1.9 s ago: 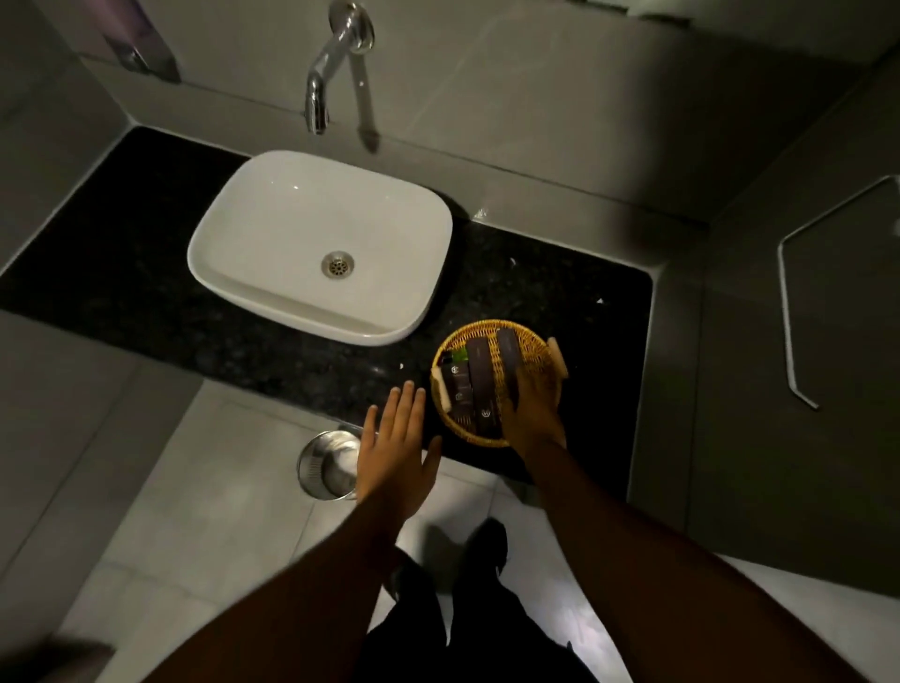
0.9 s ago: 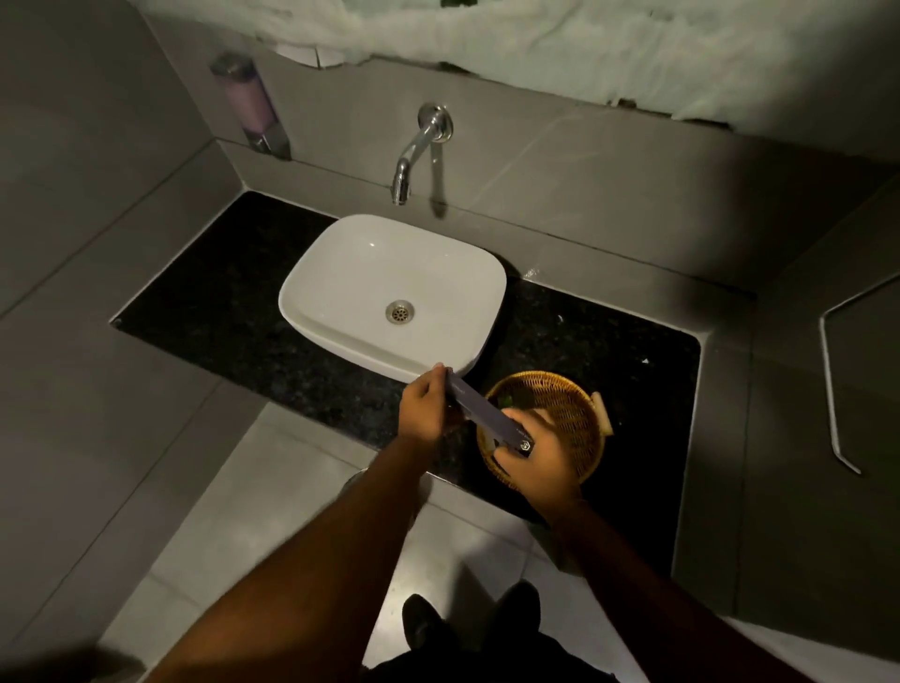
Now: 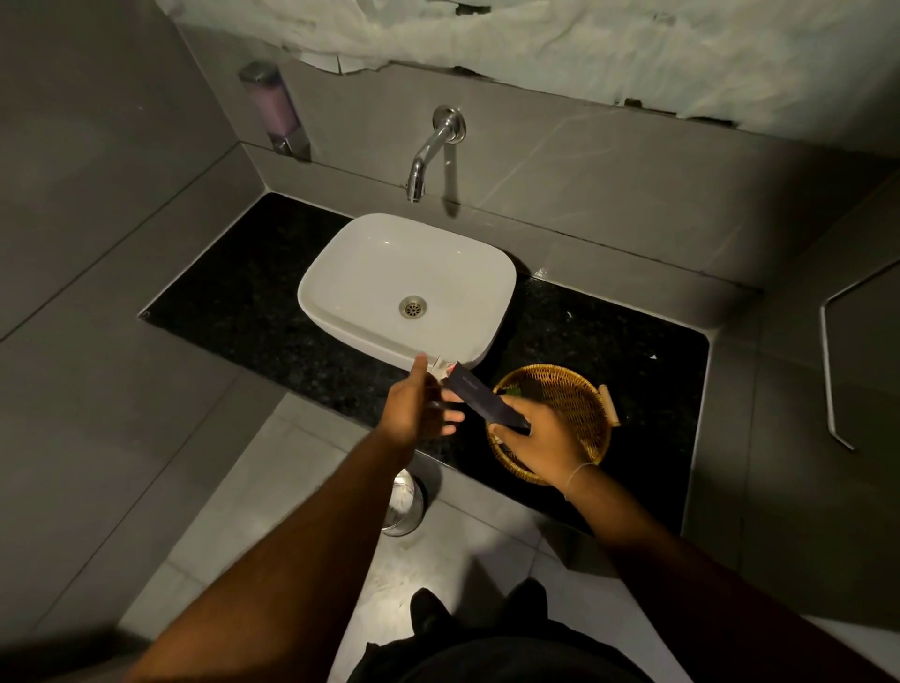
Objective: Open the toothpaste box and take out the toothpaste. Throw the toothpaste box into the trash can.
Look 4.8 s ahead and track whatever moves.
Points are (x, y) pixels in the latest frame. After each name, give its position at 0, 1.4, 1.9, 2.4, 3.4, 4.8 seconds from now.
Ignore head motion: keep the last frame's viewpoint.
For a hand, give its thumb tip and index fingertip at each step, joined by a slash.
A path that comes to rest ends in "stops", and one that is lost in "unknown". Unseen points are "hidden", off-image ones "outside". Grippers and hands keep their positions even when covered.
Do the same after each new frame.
dark purple toothpaste box: (484, 399) (498, 395) (497, 374) (504, 364) (468, 352) (363, 469)
white toothbrush: hidden hidden hidden (516, 419) (527, 413) (504, 442)
left hand: (426, 355)/(455, 391) (460, 401)/(472, 382) (487, 365)/(490, 359) (499, 350)/(500, 333) (449, 326)/(443, 321) (361, 519)/(348, 519)
right hand: (490, 428)/(491, 404) (529, 376)/(522, 393) (510, 393)/(492, 403) (520, 391)/(494, 406) (520, 397)/(515, 410) (518, 450)/(521, 465)

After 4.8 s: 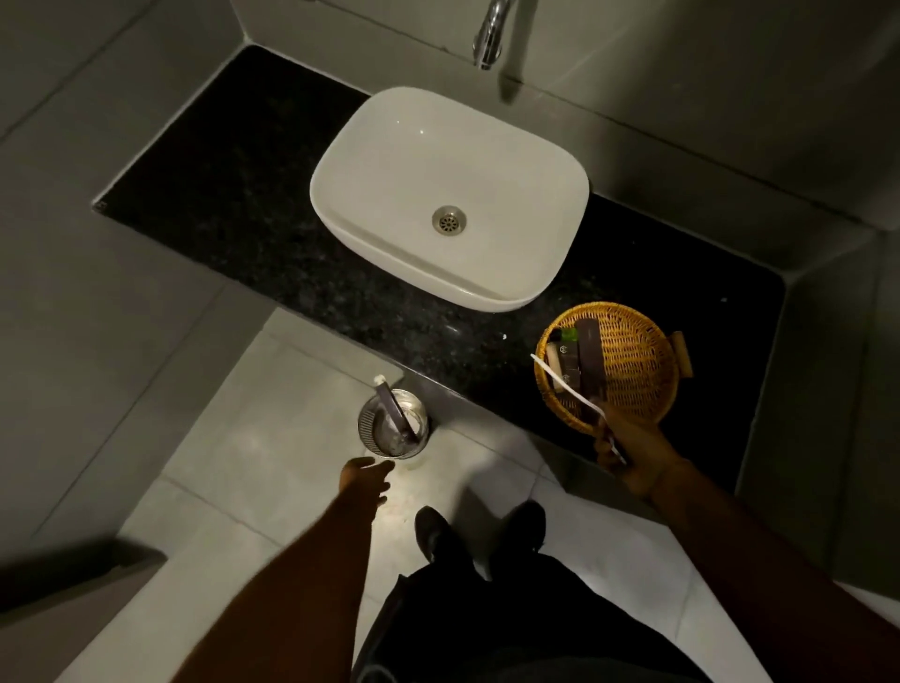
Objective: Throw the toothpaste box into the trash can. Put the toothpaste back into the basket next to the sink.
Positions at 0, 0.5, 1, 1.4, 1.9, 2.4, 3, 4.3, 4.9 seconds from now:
white toothbrush: (577, 396) (556, 381) (630, 368) (624, 380) (623, 366) (630, 364) (616, 372) (618, 374) (619, 381)
small white and red toothpaste tube: hidden hidden hidden hidden (641, 388) hidden hidden (641, 359) (647, 362)
left hand: (396, 465)/(377, 463) (398, 392)/(401, 390) (622, 374)/(604, 374) (615, 389)/(608, 388) (618, 377)/(611, 378) (626, 373)/(622, 377) (612, 369)/(602, 369) (617, 377)/(605, 381) (607, 367)/(614, 388)
right hand: (592, 406)/(598, 424) (576, 384)/(575, 407) (620, 345)/(628, 381) (655, 351)/(644, 373) (668, 385)/(659, 373) (672, 349)/(662, 343) (638, 356)/(640, 349) (650, 350)/(643, 373) (659, 358)/(656, 367)

